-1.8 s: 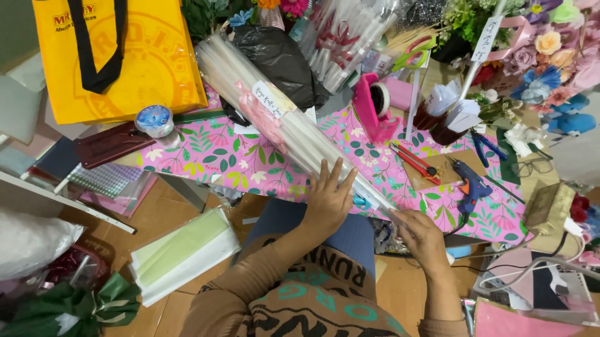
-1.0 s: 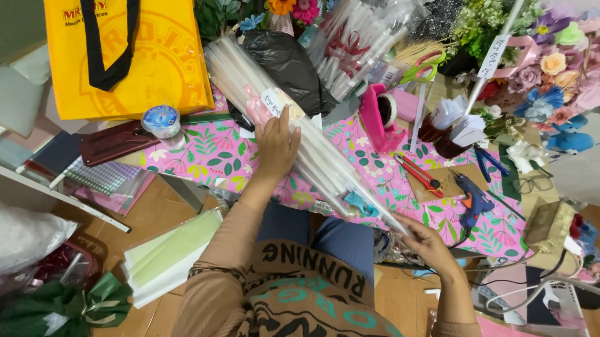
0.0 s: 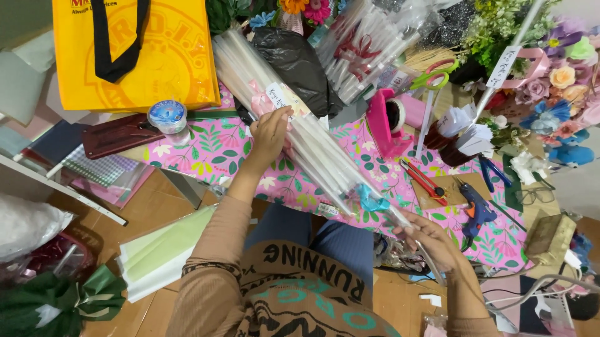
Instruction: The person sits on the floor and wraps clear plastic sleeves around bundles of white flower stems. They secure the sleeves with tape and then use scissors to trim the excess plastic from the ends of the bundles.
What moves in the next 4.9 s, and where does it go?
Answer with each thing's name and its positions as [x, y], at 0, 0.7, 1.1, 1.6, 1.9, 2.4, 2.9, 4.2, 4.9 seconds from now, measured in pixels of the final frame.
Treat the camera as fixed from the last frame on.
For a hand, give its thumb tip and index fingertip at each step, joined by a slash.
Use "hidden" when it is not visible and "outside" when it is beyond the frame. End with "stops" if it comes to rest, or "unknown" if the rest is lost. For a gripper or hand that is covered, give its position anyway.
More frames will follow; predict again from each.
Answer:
plastic sleeve of white rolled tubes: [292, 124] [294, 125] [294, 123] [292, 120] [294, 122] [298, 124] [297, 124] [290, 122] [282, 117]
white tube with blue ribbon: [370, 198] [370, 195] [369, 193] [367, 187] [369, 186] [374, 188] [373, 186] [368, 182] [351, 171]
left hand: [284, 115]/[293, 107] [294, 116]/[295, 121] [292, 109]/[292, 116] [315, 139]/[303, 120] [286, 123]/[291, 114] [290, 125]/[293, 116] [292, 111]/[303, 109] [281, 123]/[292, 111] [364, 214]/[358, 204]
right hand: [406, 230]/[396, 211] [397, 235]/[388, 214] [404, 225]/[387, 208] [396, 218]/[387, 200] [395, 218]/[383, 201] [411, 213]/[394, 199] [406, 203]/[393, 189] [400, 204]/[385, 186] [388, 225]/[382, 195]

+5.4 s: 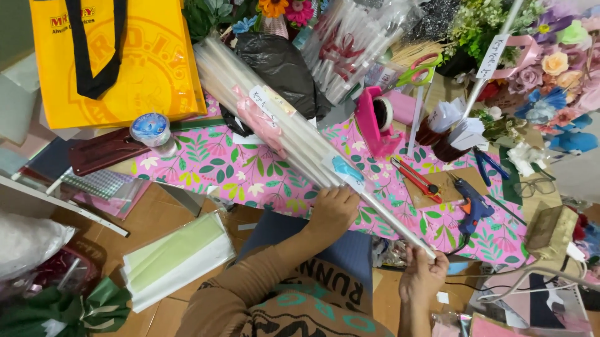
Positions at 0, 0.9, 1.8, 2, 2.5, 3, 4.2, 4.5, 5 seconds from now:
plastic sleeve of white rolled tubes: [274, 126] [276, 127] [278, 121] [277, 123] [279, 117] [279, 117] [283, 126] [285, 129] [290, 127]
white tube with blue ribbon: [346, 172] [309, 140] [271, 112] [269, 109] [274, 105] [274, 105] [274, 107] [272, 109] hidden
white tube with pink ribbon and label: [493, 54] [493, 54] [493, 54] [493, 54] [493, 54] [512, 34] [373, 104] [380, 89] [461, 99]
left hand: [347, 198]/[347, 208] [353, 197]/[350, 209] [361, 208]/[359, 207] [356, 211]/[355, 207] [266, 173]/[263, 165] [278, 175]/[272, 169] [302, 160]/[278, 160] [302, 153]/[291, 156] [303, 138]/[332, 139]
right hand: [423, 249]/[435, 253] [397, 218]/[403, 220] [349, 197]/[352, 181] [347, 200]/[350, 181] [449, 162]/[442, 159] [476, 97]/[485, 104] [363, 203]/[370, 194] [383, 186]/[383, 188] [387, 202]/[385, 203]

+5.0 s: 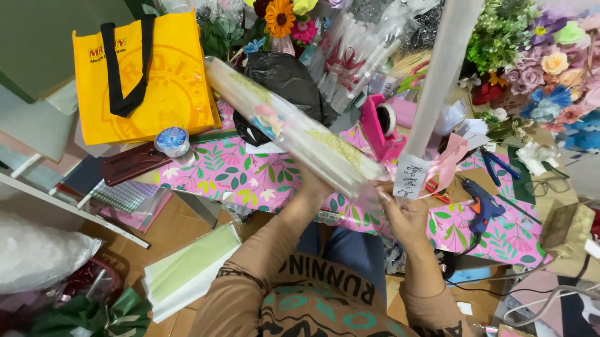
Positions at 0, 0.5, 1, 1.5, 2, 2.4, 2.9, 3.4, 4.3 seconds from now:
plastic sleeve of white rolled tubes: [292, 131] [287, 154] [281, 150] [290, 150] [293, 145] [294, 149] [290, 151] [288, 152] [287, 156]
white tube with pink ribbon and label: [436, 94] [336, 166] [299, 205] [405, 182] [406, 273] [391, 242] [394, 235] [358, 208] [356, 204]
left hand: [304, 140]/[332, 141] [312, 186]/[285, 161] [318, 171]/[311, 155] [370, 224]/[373, 203] [372, 205]/[366, 211] [382, 202]/[376, 202] [393, 210]/[390, 216] [391, 218]/[387, 222] [283, 154]/[279, 138]
right hand: [381, 193]/[378, 194] [360, 231]/[357, 230] [364, 222]/[358, 212] [436, 285]/[438, 267] outside [458, 321]/[450, 306] [454, 305]/[449, 292] [401, 260]/[398, 260] [409, 260]/[415, 233]

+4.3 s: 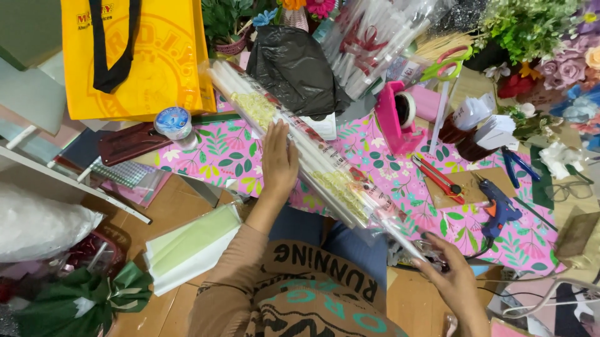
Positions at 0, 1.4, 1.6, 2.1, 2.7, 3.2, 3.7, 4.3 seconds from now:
plastic sleeve of white rolled tubes: [295, 145] [290, 138] [291, 136] [292, 138] [293, 139] [290, 135] stops
white tube with pink ribbon and label: [366, 201] [353, 188] [360, 190] [361, 194] [360, 193] [356, 197] [348, 189] [354, 186]
left hand: [291, 143]/[288, 125] [301, 151]/[291, 125] stops
right hand: [417, 263]/[425, 234] [412, 238]/[412, 237] [425, 247]/[424, 251] [431, 250]/[419, 240] [419, 245]/[407, 246] [421, 266]/[421, 261] [412, 254]/[410, 259] [423, 240]/[415, 250]

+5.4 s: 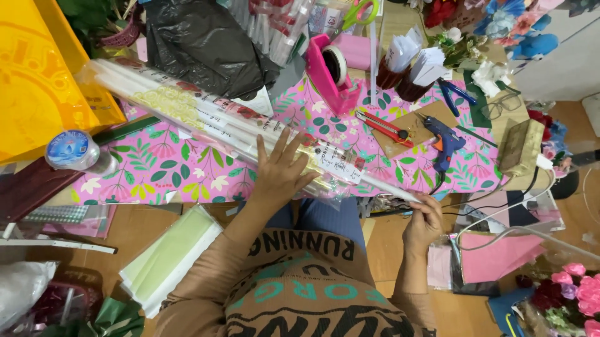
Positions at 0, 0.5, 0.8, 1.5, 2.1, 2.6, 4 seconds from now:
plastic sleeve of white rolled tubes: [217, 126] [219, 128] [224, 129] [229, 130] [229, 131] [230, 126] [349, 188]
white tube with pink ribbon and label: [323, 161] [307, 151] [295, 150] [280, 136] [239, 121] [237, 118] [338, 166]
left hand: [323, 174]/[306, 156] [322, 176]/[313, 156] [317, 176]/[309, 158] [281, 173]/[274, 153] [259, 156]/[244, 135] [255, 156]/[246, 136] [346, 175]/[351, 174]
right hand: [413, 199]/[411, 202] [396, 196]/[395, 191] [388, 191]/[384, 188] [373, 187]/[376, 188] [340, 176]/[343, 168] [356, 171]/[372, 162] [572, 306]/[592, 251]

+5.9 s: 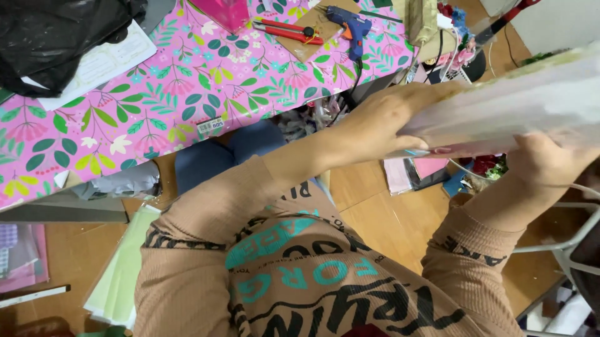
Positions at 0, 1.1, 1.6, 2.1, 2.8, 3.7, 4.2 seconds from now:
plastic sleeve of white rolled tubes: [511, 108] [352, 137] [227, 196] outside [21, 250] [62, 216] [62, 220]
left hand: [425, 149]/[460, 86] [309, 169]/[288, 128] [239, 184]/[221, 155] [93, 274]/[93, 259] [41, 249]/[26, 262] [76, 212]/[62, 226] [80, 216]/[52, 229]
right hand: [522, 131]/[599, 84] [327, 154]/[321, 128] [227, 202]/[208, 179] [114, 260]/[45, 223] [172, 224]/[152, 223] [178, 196]/[161, 198] [160, 208]/[142, 209]

